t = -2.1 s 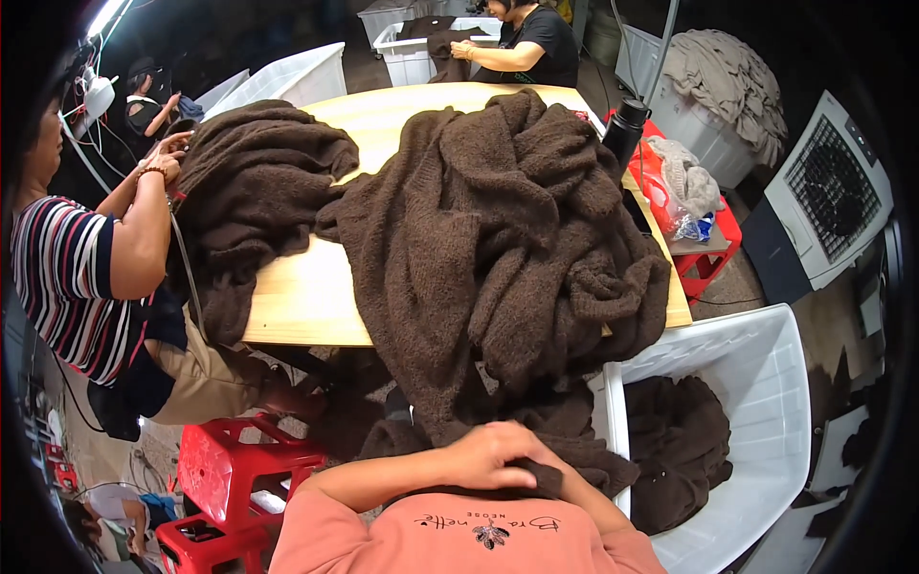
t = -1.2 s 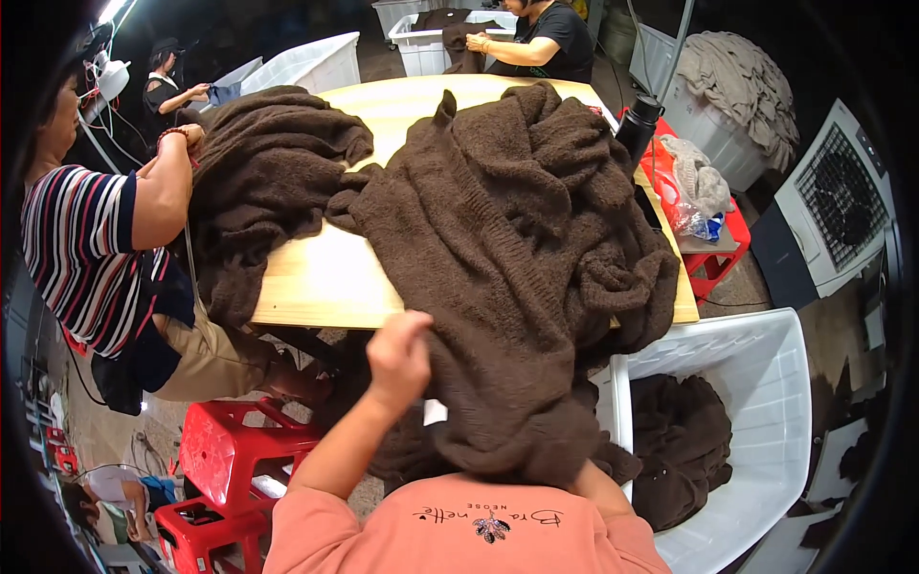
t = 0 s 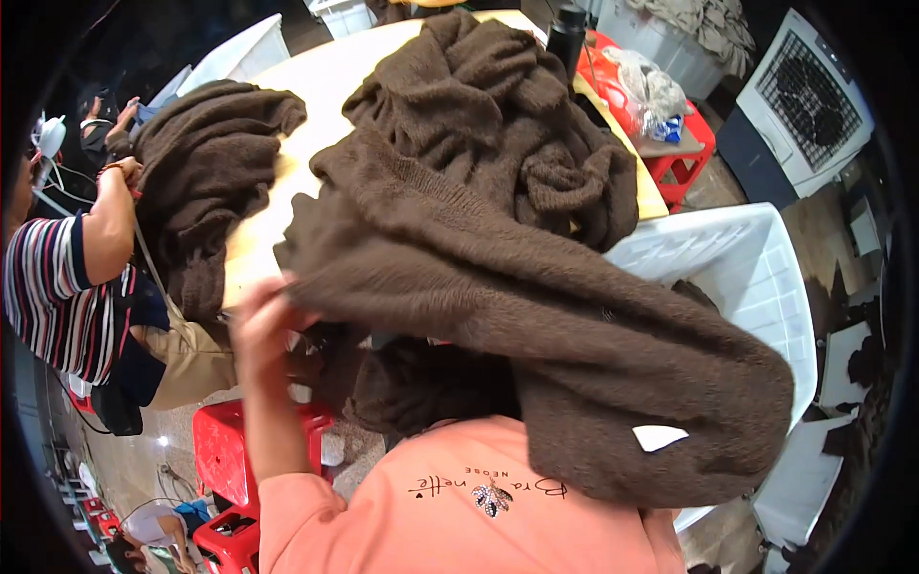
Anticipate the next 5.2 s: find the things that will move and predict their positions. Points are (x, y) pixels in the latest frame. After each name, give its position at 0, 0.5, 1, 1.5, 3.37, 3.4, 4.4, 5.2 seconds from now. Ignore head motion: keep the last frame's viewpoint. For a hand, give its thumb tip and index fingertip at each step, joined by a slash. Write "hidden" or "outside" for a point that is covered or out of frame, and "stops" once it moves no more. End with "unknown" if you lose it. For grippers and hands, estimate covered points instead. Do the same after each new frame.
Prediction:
dark brown knit cardigan: (538, 309) (523, 359) (502, 344) (501, 338) (465, 337) stops
left hand: (278, 312)/(284, 297) (391, 371)/(393, 353) (422, 383)/(413, 358) (397, 358)/(393, 360) (444, 370)/(447, 365) (443, 369)/(446, 365) (427, 378)/(435, 367) (422, 367)/(430, 356)
right hand: (597, 316)/(587, 302) (647, 336)/(639, 326) (559, 365)/(571, 334) (631, 347)/(629, 332) (461, 381)/(451, 374) (460, 381)/(451, 374) (449, 379)/(447, 371) (451, 367)/(447, 361)

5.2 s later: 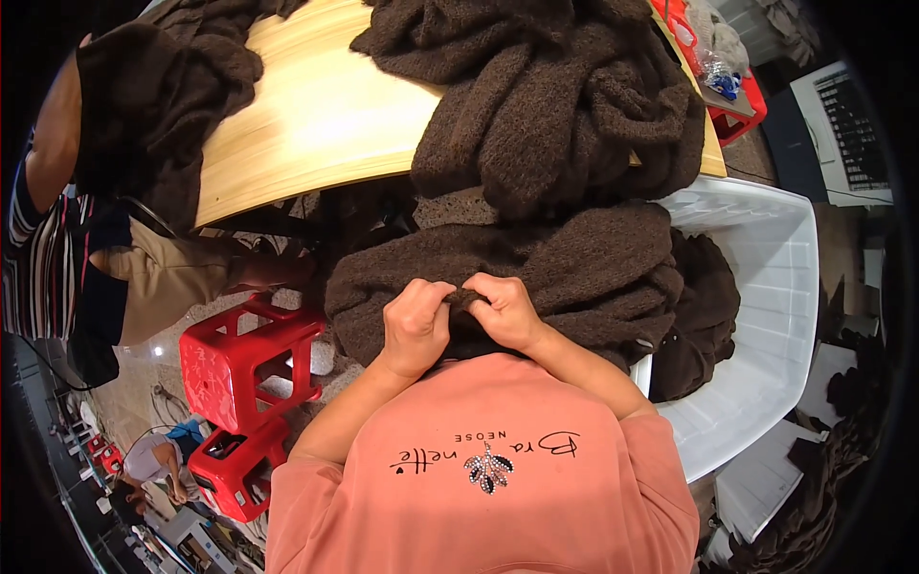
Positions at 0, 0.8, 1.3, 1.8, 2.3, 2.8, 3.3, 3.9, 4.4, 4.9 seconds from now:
dark brown knit cardigan: (494, 267) (503, 274) (522, 256) (524, 249) (519, 257) (515, 253) (522, 253) (514, 262) (508, 261) (508, 254)
left hand: (437, 302)/(450, 291) (432, 310)/(446, 301) (439, 300)/(444, 295) (440, 290)/(445, 289) (445, 307)/(445, 302) (448, 301)/(444, 301) (442, 293)/(445, 287) (456, 302)/(457, 296) (449, 289)/(454, 287) (446, 298)/(453, 288)
right hand: (472, 304)/(467, 296) (464, 307)/(461, 302) (456, 313)/(452, 301) (467, 291)/(458, 281) (446, 298)/(448, 293) (448, 295)/(453, 293) (459, 300)/(463, 284) (460, 321)/(444, 311) (462, 303)/(466, 304) (461, 297)/(458, 286)

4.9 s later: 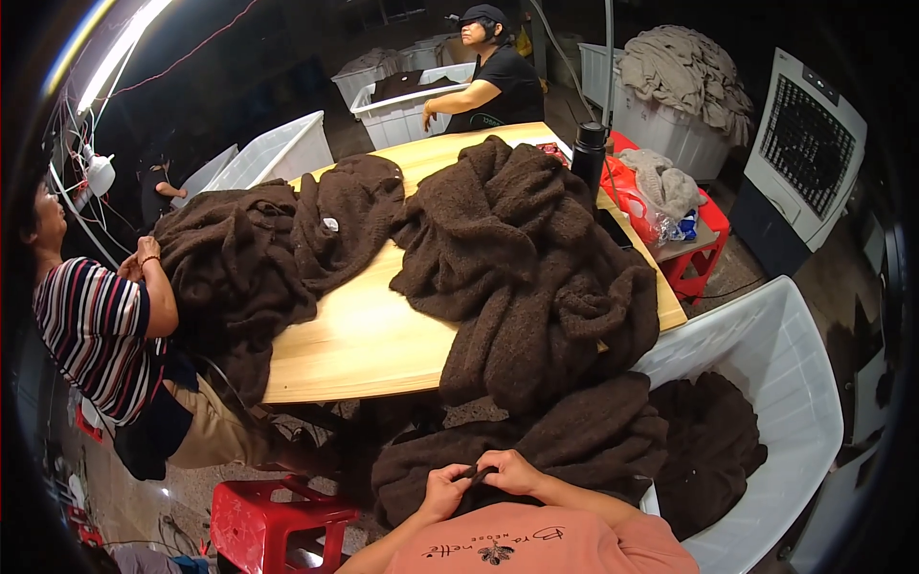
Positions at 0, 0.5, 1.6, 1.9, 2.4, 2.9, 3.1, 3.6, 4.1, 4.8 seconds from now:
dark brown knit cardigan: (517, 442) (495, 453) (490, 460) (497, 445) stops
left hand: (471, 479)/(476, 471) (472, 477)/(479, 467) (487, 482)/(492, 473) (470, 475)/(471, 465) (463, 481)/(462, 476) (465, 478)/(465, 475) (469, 480)/(469, 478) (453, 468)/(455, 468) (474, 477)/(476, 472) (474, 479)/(477, 473)
right hand: (482, 477)/(479, 469) (490, 477)/(492, 473) (504, 479)/(503, 475) (489, 465)/(487, 459) (485, 481)/(479, 463) (474, 472)/(478, 470) (474, 477)/(476, 475) (507, 483)/(512, 465) (509, 489)/(500, 481) (488, 478)/(485, 474)

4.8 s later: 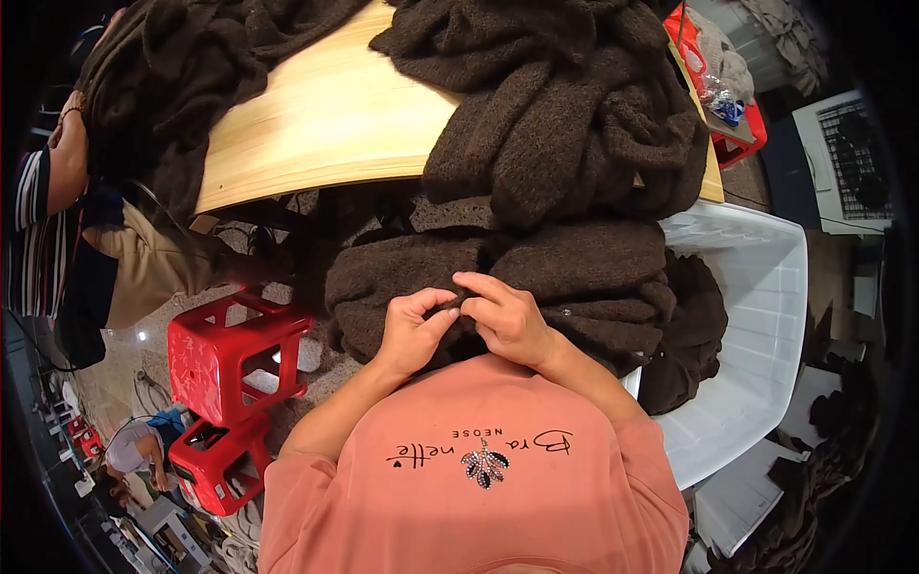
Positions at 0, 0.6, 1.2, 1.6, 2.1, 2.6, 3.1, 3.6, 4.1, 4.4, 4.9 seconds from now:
left hand: (455, 311)/(460, 303) (450, 317)/(455, 307) (437, 310)/(445, 302) (437, 323)/(439, 313) (431, 307)/(433, 304) (423, 295)/(425, 289) (430, 299)/(436, 288) (458, 317)/(464, 315) (451, 310)/(457, 306) (457, 312)/(460, 303) (457, 308)/(461, 297)
right hand: (475, 313)/(473, 310) (477, 317)/(471, 308) (478, 305)/(474, 298) (473, 324)/(471, 307) (469, 321)/(478, 296) (547, 315)/(538, 297) (544, 322)/(533, 308) (477, 331)/(476, 327) (472, 329)/(475, 330) (470, 316)/(473, 318) (478, 313)/(463, 290)

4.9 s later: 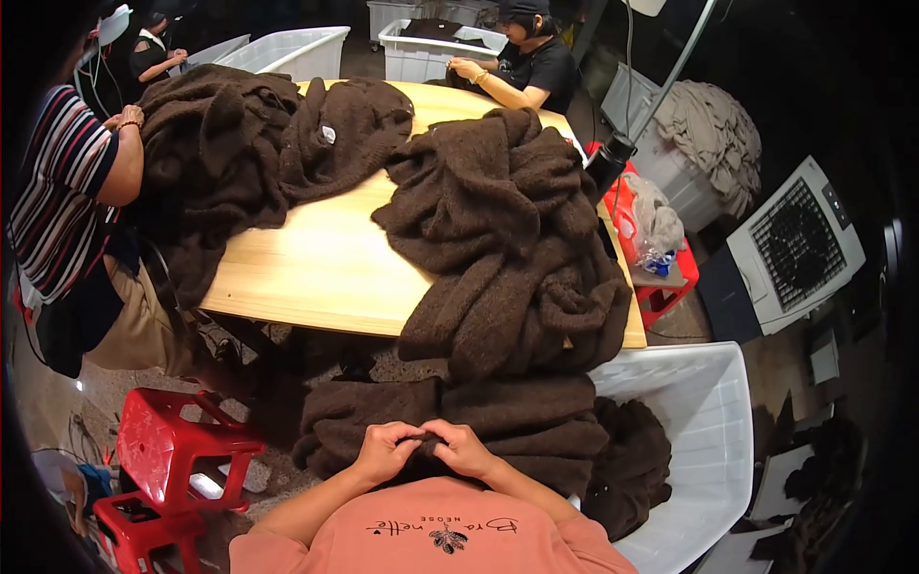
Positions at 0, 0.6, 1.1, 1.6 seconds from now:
left hand: (417, 441)/(421, 433) (418, 433)/(420, 429) (419, 434)/(419, 430) (376, 423)/(378, 418)
right hand: (434, 449)/(422, 429) (437, 440)/(432, 435) (432, 430)/(433, 428) (448, 431)/(442, 423)

